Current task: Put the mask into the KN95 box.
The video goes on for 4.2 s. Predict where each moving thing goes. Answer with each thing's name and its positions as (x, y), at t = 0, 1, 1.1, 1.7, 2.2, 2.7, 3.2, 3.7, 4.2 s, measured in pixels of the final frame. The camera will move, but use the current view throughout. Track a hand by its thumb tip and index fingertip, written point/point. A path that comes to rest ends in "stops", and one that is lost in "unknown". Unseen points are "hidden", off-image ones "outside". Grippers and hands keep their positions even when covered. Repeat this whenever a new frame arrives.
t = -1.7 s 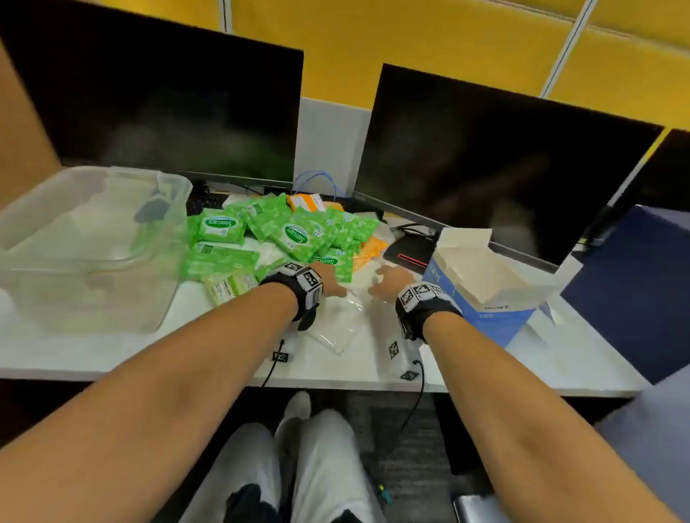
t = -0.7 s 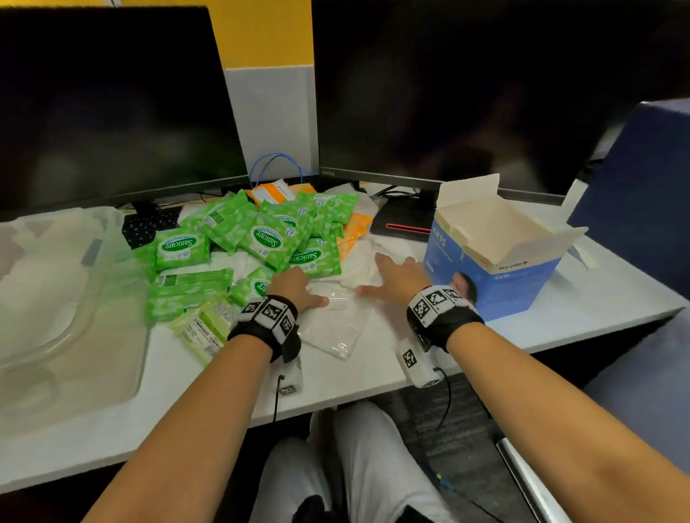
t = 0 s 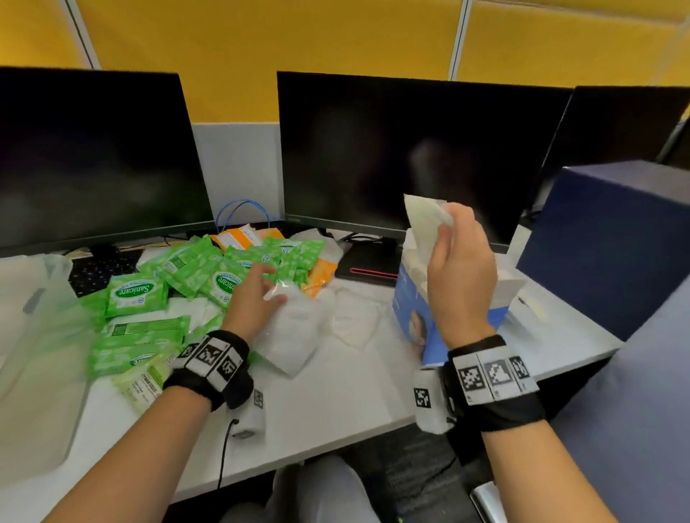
blue KN95 box: (431, 307) (410, 348) (410, 346) (404, 347) (402, 346) (409, 348) (409, 351) (406, 347) (405, 341)
wrapped white mask: (289, 329) (350, 271) (345, 269) (332, 272) (379, 247) (420, 252) (392, 315) hidden hidden
wrapped white mask: (427, 223) (395, 320) (391, 329) hidden hidden hidden hidden hidden hidden
left hand: (284, 295)/(275, 272) (389, 291)/(348, 266) (367, 291)/(342, 265) (342, 291)/(323, 260) (345, 259)/(341, 231) (368, 311)/(354, 261) (364, 305)/(363, 280) (368, 313)/(374, 298) (365, 315)/(375, 308)
right hand: (450, 223)/(444, 207) (394, 282)/(383, 283) (385, 307)/(373, 298) (365, 303)/(358, 310) (397, 250)/(380, 253) (435, 245)/(445, 223) (392, 296)/(395, 293) (399, 312)/(403, 314) (400, 348)/(406, 327)

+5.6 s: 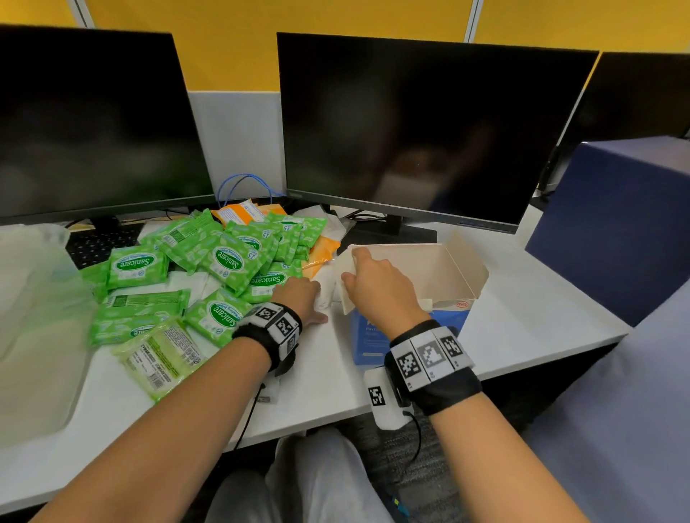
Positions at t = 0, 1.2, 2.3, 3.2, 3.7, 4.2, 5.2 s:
blue KN95 box: (415, 302) (404, 308) (405, 310) (401, 308) (411, 304) (406, 306) (368, 305)
wrapped white mask: (327, 289) (370, 213) (425, 246) hidden hidden hidden hidden
wrapped white mask: hidden hidden hidden hidden (339, 283) (336, 261) (327, 196)
left hand: (327, 315)/(313, 291) (322, 215)/(322, 206) (374, 278)/(352, 239) (334, 263)/(338, 257) (348, 313)/(336, 290) (329, 292)/(328, 285) (288, 217)/(295, 222)
right hand: (346, 269)/(355, 251) (379, 222)/(368, 230) (435, 218)/(440, 214) (340, 266)/(364, 281) (354, 272)/(374, 273) (384, 255)/(378, 268) (360, 209)/(343, 223)

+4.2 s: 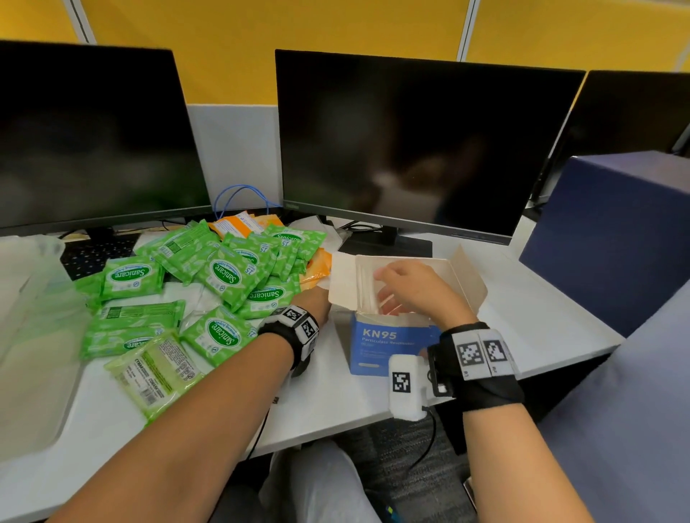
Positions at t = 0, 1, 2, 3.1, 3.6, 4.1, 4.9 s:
blue KN95 box: (401, 318) (363, 317) (364, 317) (354, 308) (348, 303) stops
wrapped white mask: (332, 272) (323, 208) (360, 283) hidden hidden hidden hidden
wrapped white mask: hidden (191, 300) (191, 300) (191, 300) hidden hidden (212, 203)
green Sanicare wipes pack: hidden hidden hidden hidden (174, 270) (159, 289) (159, 289)
green Sanicare wipes pack: (220, 335) (220, 335) (220, 335) hidden (238, 338) (207, 341) (207, 341)
pale green barcode wipes pack: (155, 373) (155, 373) (155, 373) (155, 373) (147, 384) (147, 385) hidden
left hand: (324, 303)/(324, 296) (284, 229)/(291, 234) (332, 279)/(308, 249) (273, 324)/(268, 300) (226, 303)/(191, 294) (221, 298)/(193, 306) (230, 216)/(211, 208)
right hand: (379, 267)/(374, 280) (356, 222)/(339, 235) (390, 274)/(390, 273) (305, 283)/(330, 267) (299, 277)/(324, 268) stops

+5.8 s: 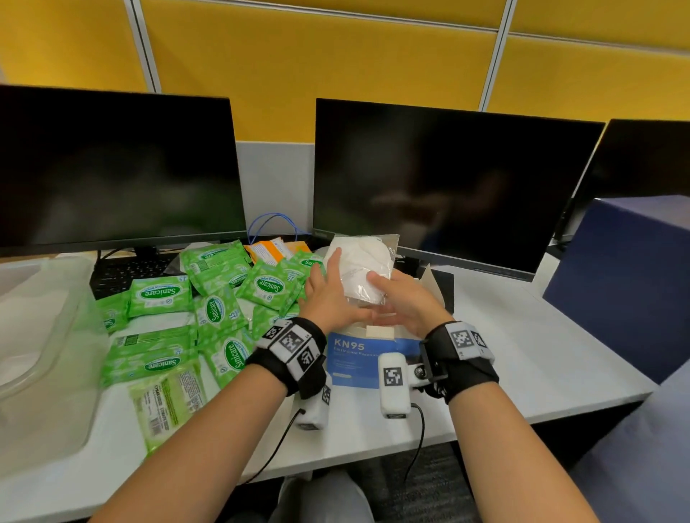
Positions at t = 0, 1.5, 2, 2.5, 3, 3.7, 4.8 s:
blue KN95 box: (372, 340) (381, 334) (384, 330) (390, 329) stops
wrapped white mask: (361, 266) hidden (360, 309) hidden hidden hidden hidden
green Sanicare wipes pack: (216, 311) (216, 311) (216, 311) (193, 312) (190, 307) (213, 303) (227, 301)
left hand: (379, 313)/(337, 250) (364, 292)/(349, 270) (348, 277)/(346, 264) (207, 328)/(195, 321) (226, 334)/(203, 310) (242, 317)/(198, 302) (240, 318)/(228, 291)
right hand: (370, 272)/(365, 272) (363, 302)/(364, 312) (361, 284)/(371, 278) (239, 320)/(240, 327) (239, 328)/(253, 311) (248, 327)/(271, 294) (254, 324)/(260, 308)

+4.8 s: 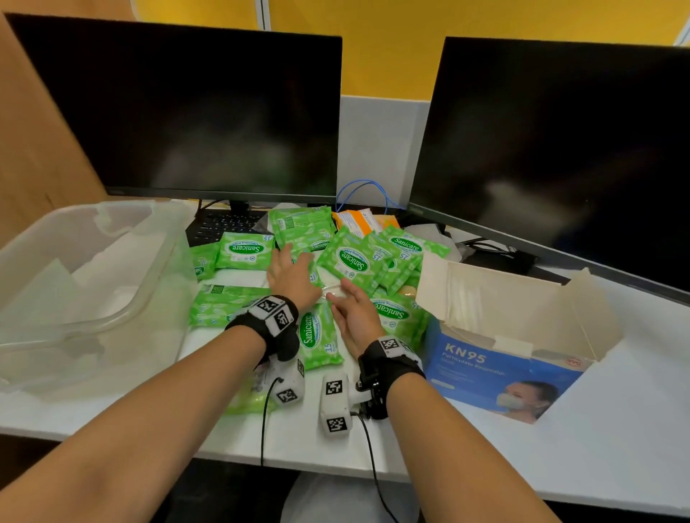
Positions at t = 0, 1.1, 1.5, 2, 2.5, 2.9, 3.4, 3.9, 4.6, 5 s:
wrapped white mask: hidden hidden (342, 263) (345, 225) (472, 157) (514, 163) (494, 212) (491, 245) (560, 229) (542, 296)
wrapped white mask: hidden hidden hidden (340, 241) (468, 178) (571, 240) (575, 298) (563, 305) (550, 314) hidden
green Sanicare wipes pack: (310, 272) hidden hidden hidden hidden (296, 282) stops
left hand: (318, 290)/(310, 259) (329, 286)/(324, 275) (331, 267)/(327, 263) (331, 209)/(335, 207) (424, 170)/(426, 174) (459, 175)/(464, 171) (457, 219)/(469, 199) (471, 260)/(466, 237) (502, 311)/(492, 235) (490, 288)/(480, 258)
right hand: (332, 299)/(339, 283) (349, 282)/(364, 273) (349, 264)/(356, 257) (361, 227)/(366, 209) (509, 142)/(489, 154) (605, 231)/(625, 191) (628, 280)/(615, 277) (495, 297)/(485, 293) (577, 231)/(584, 228) (548, 272)/(558, 258)

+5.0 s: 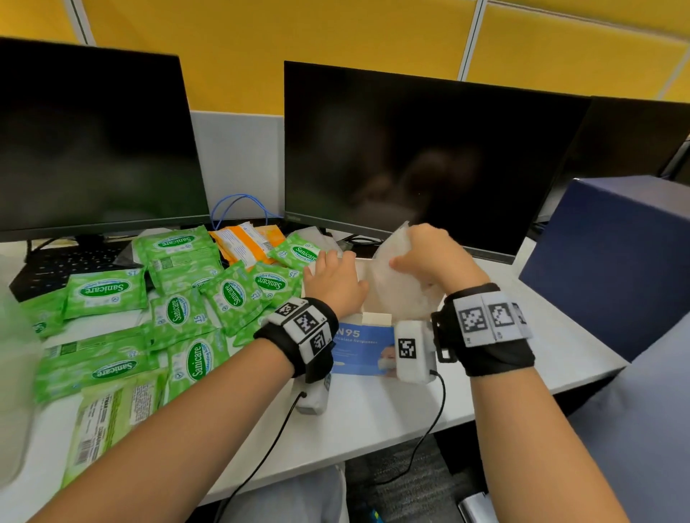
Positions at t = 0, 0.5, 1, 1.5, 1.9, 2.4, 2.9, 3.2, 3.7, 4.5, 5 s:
blue KN95 box: (369, 327) (365, 319) (364, 310) stops
wrapped white mask: hidden hidden hidden hidden hidden hidden (221, 303) (217, 307) (216, 309) (214, 309) (223, 236)
green Sanicare wipes pack: (233, 295) (233, 295) (233, 295) (205, 283) (190, 272) (167, 261) (163, 243) (163, 243) (163, 243) (163, 243) hidden
left hand: (361, 277)/(350, 253) (357, 272)/(349, 254) (320, 242)/(318, 236) (203, 296)/(192, 286) (240, 294)/(219, 269) (226, 278)/(212, 268) (195, 273)/(196, 288) (208, 272)/(198, 281) (192, 262)/(178, 257) (180, 265)/(191, 277) (187, 250)/(161, 247)
right hand: (396, 256)/(402, 243) (356, 289)/(360, 293) (328, 241)/(333, 227) (237, 322)/(248, 304) (244, 287)/(259, 253) (237, 268)/(246, 258) (234, 308)/(236, 290) (226, 325)/(226, 295) (226, 332)/(208, 288) (232, 320)/(212, 293) (240, 212)/(246, 203)

